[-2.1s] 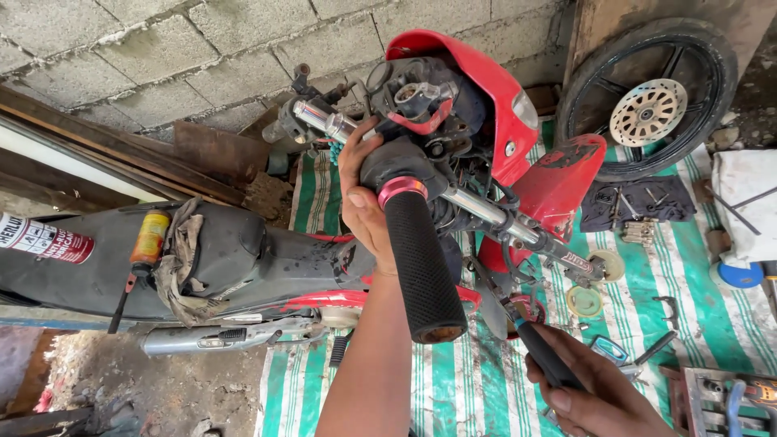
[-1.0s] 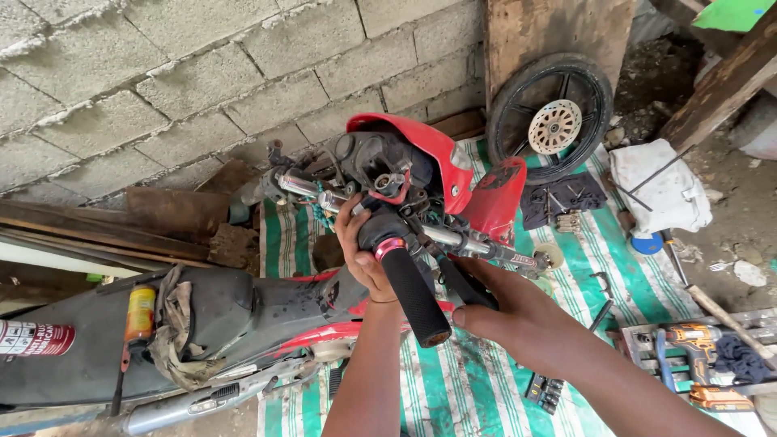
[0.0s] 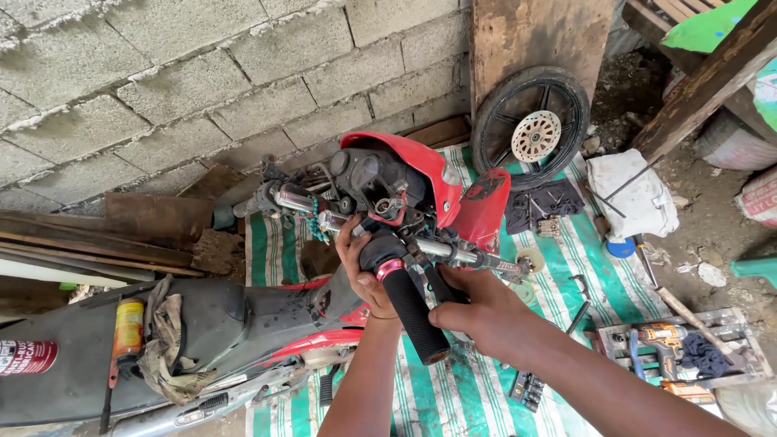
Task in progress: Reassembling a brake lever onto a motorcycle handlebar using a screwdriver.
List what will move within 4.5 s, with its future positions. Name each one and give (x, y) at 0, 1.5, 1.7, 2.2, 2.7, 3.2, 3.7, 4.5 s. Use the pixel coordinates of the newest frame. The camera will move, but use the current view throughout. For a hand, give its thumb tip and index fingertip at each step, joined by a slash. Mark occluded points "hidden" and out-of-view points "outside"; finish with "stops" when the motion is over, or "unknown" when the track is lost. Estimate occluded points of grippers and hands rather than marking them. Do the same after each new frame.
black-handled pliers: (435, 282) (436, 284) (435, 281) (439, 286) (450, 288) (440, 286) (441, 286) (456, 292)
left hand: (361, 277)/(372, 236) (359, 286)/(373, 238) (359, 285)/(372, 239) (360, 288)/(373, 242) (365, 285)/(375, 239) (363, 286)/(375, 239) (361, 289)/(374, 242) (368, 293)/(377, 244)
right hand: (432, 312)/(434, 309) (431, 312)/(434, 274) (426, 311)/(432, 271) (436, 320)/(417, 292) (443, 320)/(438, 286) (423, 316)/(429, 309) (431, 321)/(428, 311) (454, 326)/(436, 307)

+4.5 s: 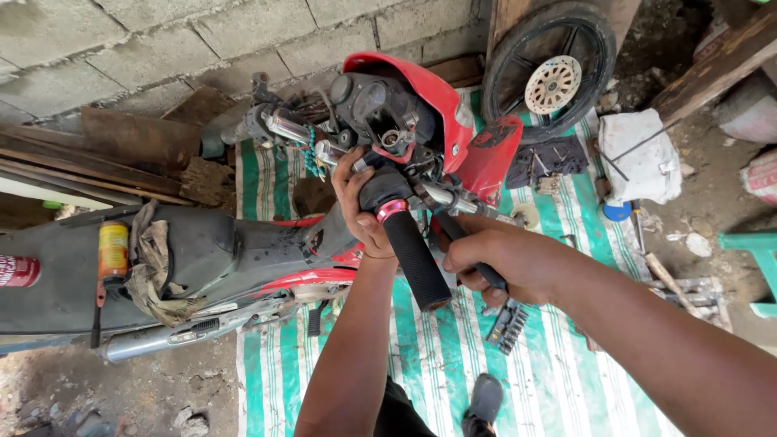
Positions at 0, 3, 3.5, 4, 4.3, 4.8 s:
black-handled pliers: (454, 231) hidden hidden (487, 314) (489, 280) (465, 241)
left hand: (360, 223)/(374, 172) (426, 300)/(408, 258) (443, 307)/(424, 274) (441, 311)/(426, 273) (428, 295)/(428, 267) (381, 168)/(349, 162)

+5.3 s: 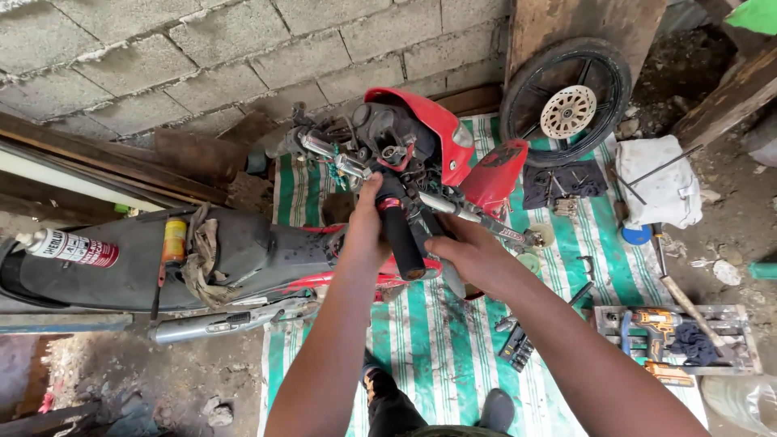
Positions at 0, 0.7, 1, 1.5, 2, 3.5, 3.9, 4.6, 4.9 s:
black-handled pliers: (433, 226) (484, 289) (477, 288) (507, 354) (363, 336) (313, 304) (231, 250) (205, 242) (205, 242)
left hand: (384, 173)/(398, 192) (384, 170)/(390, 189) (356, 196)/(384, 207) (341, 317)/(356, 317) (289, 325)/(296, 333) (234, 314)/(245, 318) (213, 298)/(223, 301) (190, 294)/(194, 297) (177, 273)/(175, 274)
right hand: (426, 237)/(426, 215) (490, 313)/(487, 282) (485, 315)/(474, 283) (514, 395)/(515, 387) (370, 359)/(368, 343) (303, 327)/(315, 306) (220, 276)/(232, 237) (293, 276)/(299, 286) (326, 331)/(322, 307)

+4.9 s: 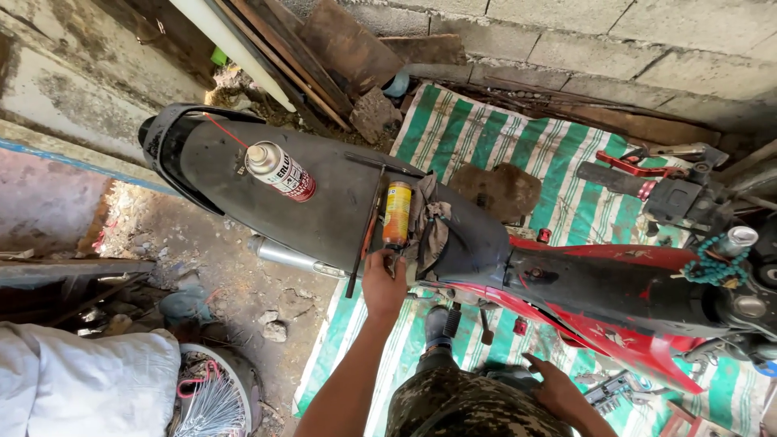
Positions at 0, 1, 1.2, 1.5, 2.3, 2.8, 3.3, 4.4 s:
motorcycle handlebar and steering assembly: (750, 267) (750, 267) (750, 267) (751, 294) outside outside outside outside
left hand: (401, 258)/(392, 255) (672, 373)/(658, 383) outside outside outside outside outside outside
right hand: (537, 392)/(523, 352) outside outside outside outside outside outside outside

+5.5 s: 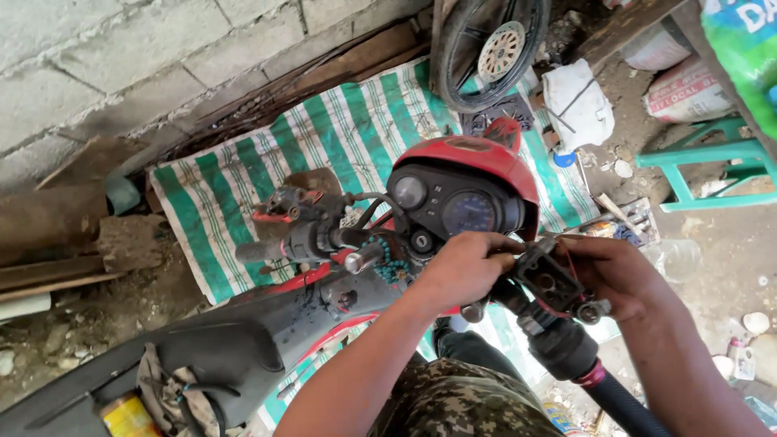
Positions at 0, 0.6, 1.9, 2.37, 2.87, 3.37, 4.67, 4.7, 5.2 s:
motorcycle handlebar and steering assembly: (431, 269) (440, 261) (419, 262) (412, 260) (417, 259) (417, 246) (418, 267) (418, 268) (477, 318)
left hand: (509, 254)/(525, 256) (528, 238)/(527, 253) (461, 241)/(466, 261) (458, 250)/(463, 269) (505, 215)/(518, 238) (469, 226)/(485, 248) (414, 300)/(439, 298) (415, 306)/(438, 305) (548, 388)/(542, 367)
right hand: (561, 244)/(550, 252) (548, 264)/(530, 272) (577, 269)/(550, 260) (576, 272)/(550, 266) (583, 272)/(564, 266) (581, 283)/(570, 263) (658, 232)/(617, 232) (658, 232)/(617, 232) (578, 294)/(572, 303)

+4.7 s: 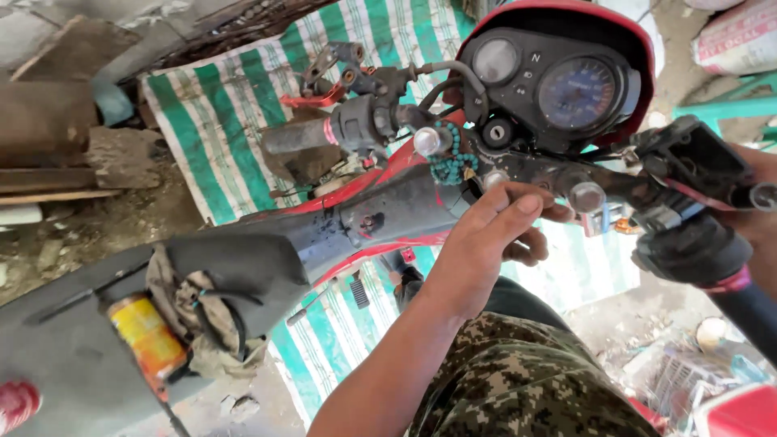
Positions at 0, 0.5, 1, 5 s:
motorcycle handlebar and steering assembly: (510, 168) (611, 218) (762, 243) (772, 282)
left hand: (530, 199)/(548, 206) (686, 311)/(674, 288) outside outside
right hand: outside/(734, 152) (647, 234)/(637, 243) (635, 280)/(630, 287) unknown

